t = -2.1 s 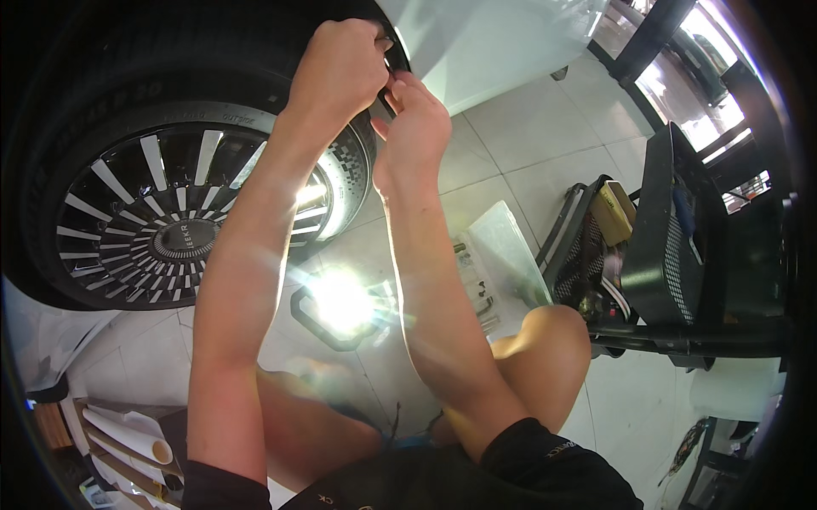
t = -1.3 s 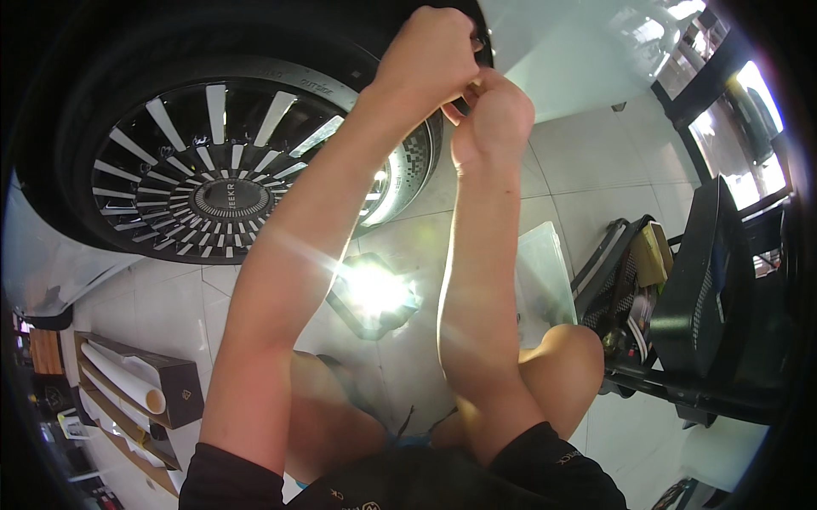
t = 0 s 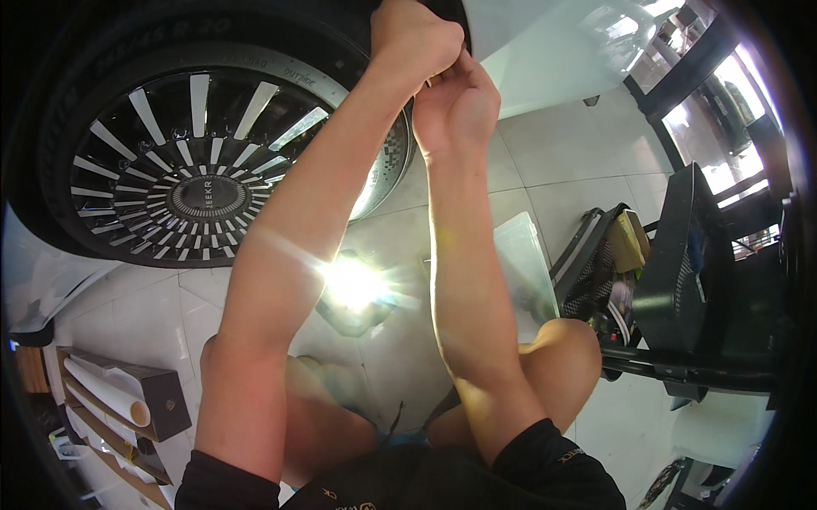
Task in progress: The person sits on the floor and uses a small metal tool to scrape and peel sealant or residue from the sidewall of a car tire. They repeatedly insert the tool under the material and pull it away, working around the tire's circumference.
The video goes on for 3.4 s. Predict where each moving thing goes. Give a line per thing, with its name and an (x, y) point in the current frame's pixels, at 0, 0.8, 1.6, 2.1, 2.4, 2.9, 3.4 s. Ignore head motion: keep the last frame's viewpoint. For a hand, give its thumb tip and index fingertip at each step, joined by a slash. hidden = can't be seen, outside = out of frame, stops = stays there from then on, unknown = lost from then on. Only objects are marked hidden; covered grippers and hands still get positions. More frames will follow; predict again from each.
metal L-shaped hex key: (428, 83) (453, 35) (457, 24) (479, 22) (482, 23) (497, 67) hidden
left hand: (440, 23)/(421, 8) (466, 52)/(472, 46) (477, 45)/(475, 29) (480, 40)/(480, 36) (484, 40)/(488, 34) (477, 65)/(483, 32) (478, 42)/(481, 26)
right hand: (463, 55)/(451, 43) (478, 43)/(485, 18) (451, 8)/(447, 3) (466, 6)/(474, 2) (467, 9)/(477, 8) (514, 103)/(513, 96) (478, 115)/(481, 116)

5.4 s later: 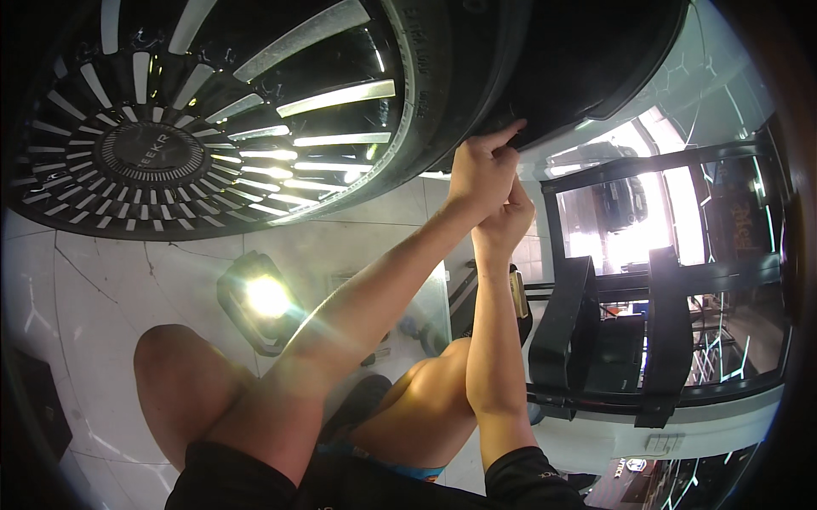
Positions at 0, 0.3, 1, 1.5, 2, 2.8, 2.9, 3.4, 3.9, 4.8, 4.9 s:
left hand: (509, 152)/(520, 126) (509, 154)/(520, 124) (514, 140)/(520, 122) (519, 132)/(518, 123) (518, 134)/(524, 125) (512, 125)/(525, 113) (516, 127)/(517, 112) (518, 132)/(506, 125) (516, 130)/(504, 122) (516, 134)/(517, 133) (515, 134)/(517, 133)
right hand: (479, 179)/(485, 167) (476, 179)/(474, 173) (480, 170)/(482, 142) (481, 157)/(484, 134) (478, 153)/(481, 132) (483, 154)/(483, 133) (484, 155)/(483, 134) (486, 153)/(485, 131) (489, 153)/(487, 132) (562, 174)/(563, 151) (566, 163)/(573, 138)

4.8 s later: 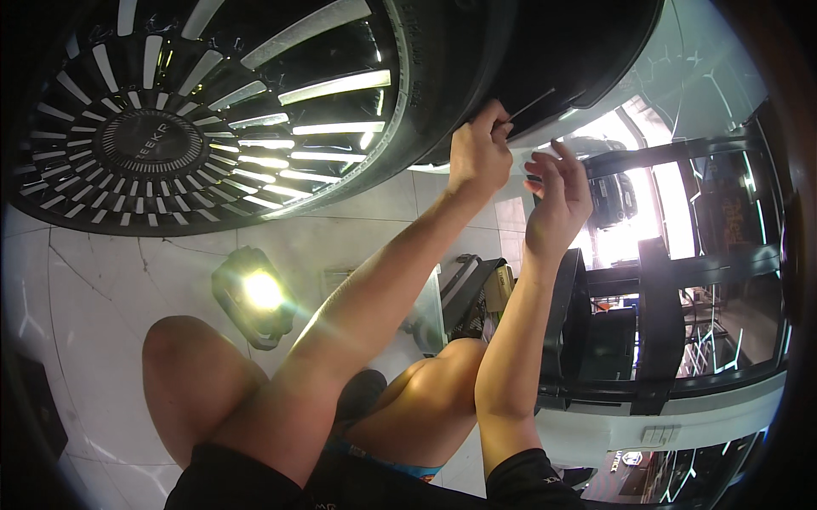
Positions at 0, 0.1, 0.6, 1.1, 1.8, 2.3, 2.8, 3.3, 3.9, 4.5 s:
metal L-shaped hex key: (531, 105) (533, 110) (537, 130) (523, 146) hidden hidden hidden hidden (518, 92) (536, 117)
left hand: (504, 127)/(505, 125) (503, 127)/(505, 125) (497, 127)/(507, 123) (499, 127)/(507, 122) (501, 131)/(504, 122) (507, 128)/(505, 121) (512, 118)/(509, 120) (502, 121)/(476, 88) (509, 121)/(509, 107) (504, 125)/(517, 118)
right hand: (549, 163)/(550, 141) (553, 151)/(559, 128) (557, 137)/(562, 125) (535, 163)/(535, 157) (467, 182)/(479, 179) (440, 158)/(436, 157) (438, 134)/(439, 140) (444, 130)/(444, 129) (515, 179)/(512, 164) (557, 124)/(563, 115)

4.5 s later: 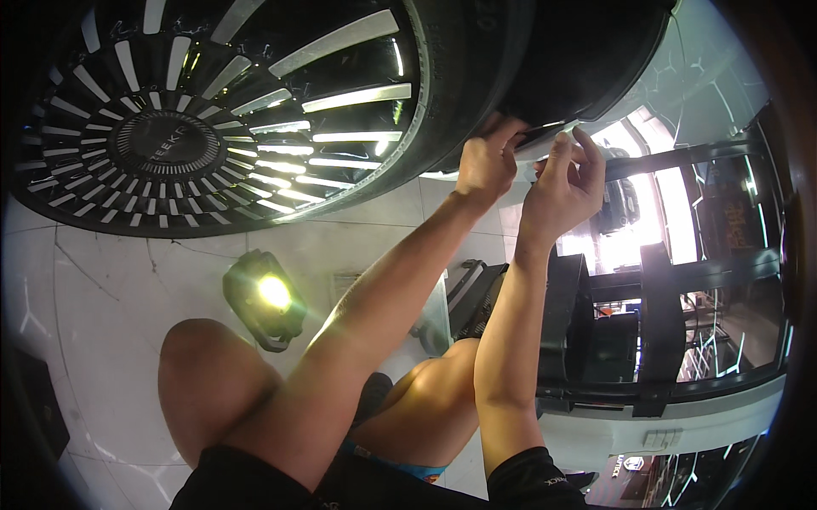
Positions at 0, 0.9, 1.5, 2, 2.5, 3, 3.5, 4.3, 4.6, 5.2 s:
metal L-shaped hex key: (544, 127) (522, 162) hidden hidden hidden hidden (522, 102) (543, 112) (541, 137) (515, 167)
left hand: (513, 134)/(525, 127) (504, 146)/(512, 130) (512, 139)/(512, 143) (514, 135)/(512, 142) (512, 122)/(505, 123) (515, 125)/(506, 134) (517, 131)/(513, 125) (518, 136)/(522, 123) (516, 137)/(517, 133) (510, 144)/(517, 134)
right hand: (564, 135)/(570, 126) (526, 186)/(530, 182) (469, 203)/(473, 199) (440, 162)/(434, 161) (446, 143)/(439, 149) (443, 146)/(437, 148) (510, 182)/(497, 181) (535, 122)/(563, 97) (532, 178)/(566, 135) (469, 232)/(521, 198)

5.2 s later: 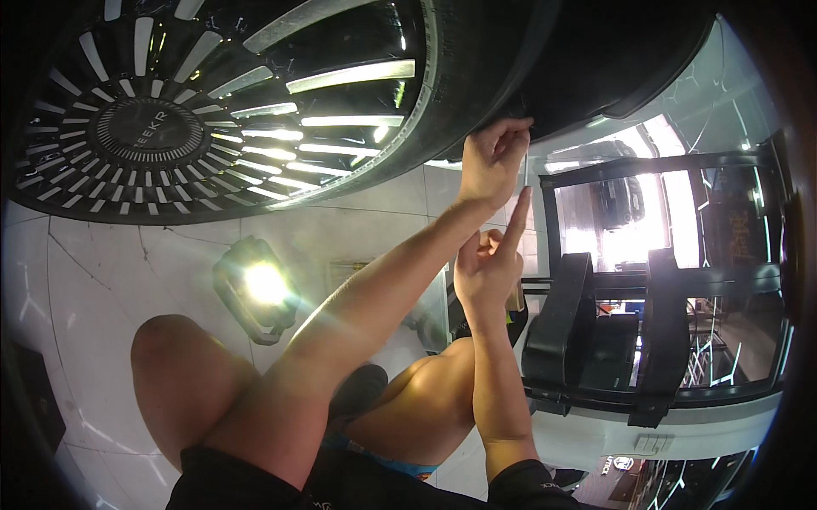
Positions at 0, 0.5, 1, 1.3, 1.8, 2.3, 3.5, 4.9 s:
metal L-shaped hex key: (527, 161) hidden hidden hidden hidden hidden hidden (422, 269)
left hand: (523, 136)/(531, 125) (526, 144)/(525, 128) (529, 144)/(525, 126) (531, 141)/(525, 127) (532, 111)/(525, 126) (526, 112)/(509, 124) (533, 118)/(526, 123) (429, 279)/(426, 292)
right hand: (473, 228)/(531, 195) (457, 209)/(466, 207) (447, 186)/(447, 195) (445, 174)/(448, 178) (450, 138)/(449, 136) (451, 150)/(447, 149) (489, 194)/(479, 187) (419, 254)/(417, 251)

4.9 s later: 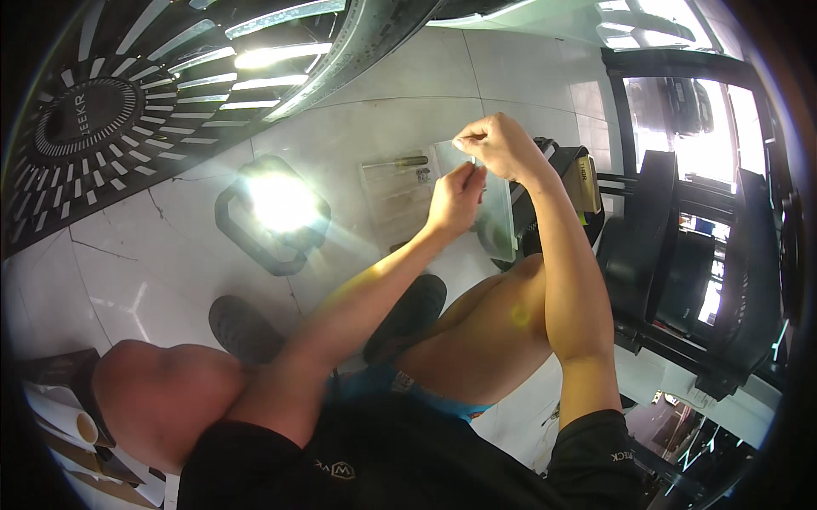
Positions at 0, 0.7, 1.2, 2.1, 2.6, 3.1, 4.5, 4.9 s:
metal L-shaped hex key: (474, 159) (535, 159) (524, 158) (533, 93) (537, 70) (556, 106) (535, 111) (532, 110)
left hand: (484, 171)/(482, 187) (459, 214)/(459, 211) (436, 210)/(433, 206) (506, 43)/(507, 50) (501, 65)/(508, 60) (487, 6)/(495, 15) outside/(495, 2) outside
right hand: (467, 140)/(465, 138) (523, 130)/(521, 146) (513, 127)/(511, 143) (530, 72)/(528, 89) (576, 55)/(559, 62) (585, 81)/(577, 87) (557, 79)/(551, 88) (553, 78)/(549, 89)

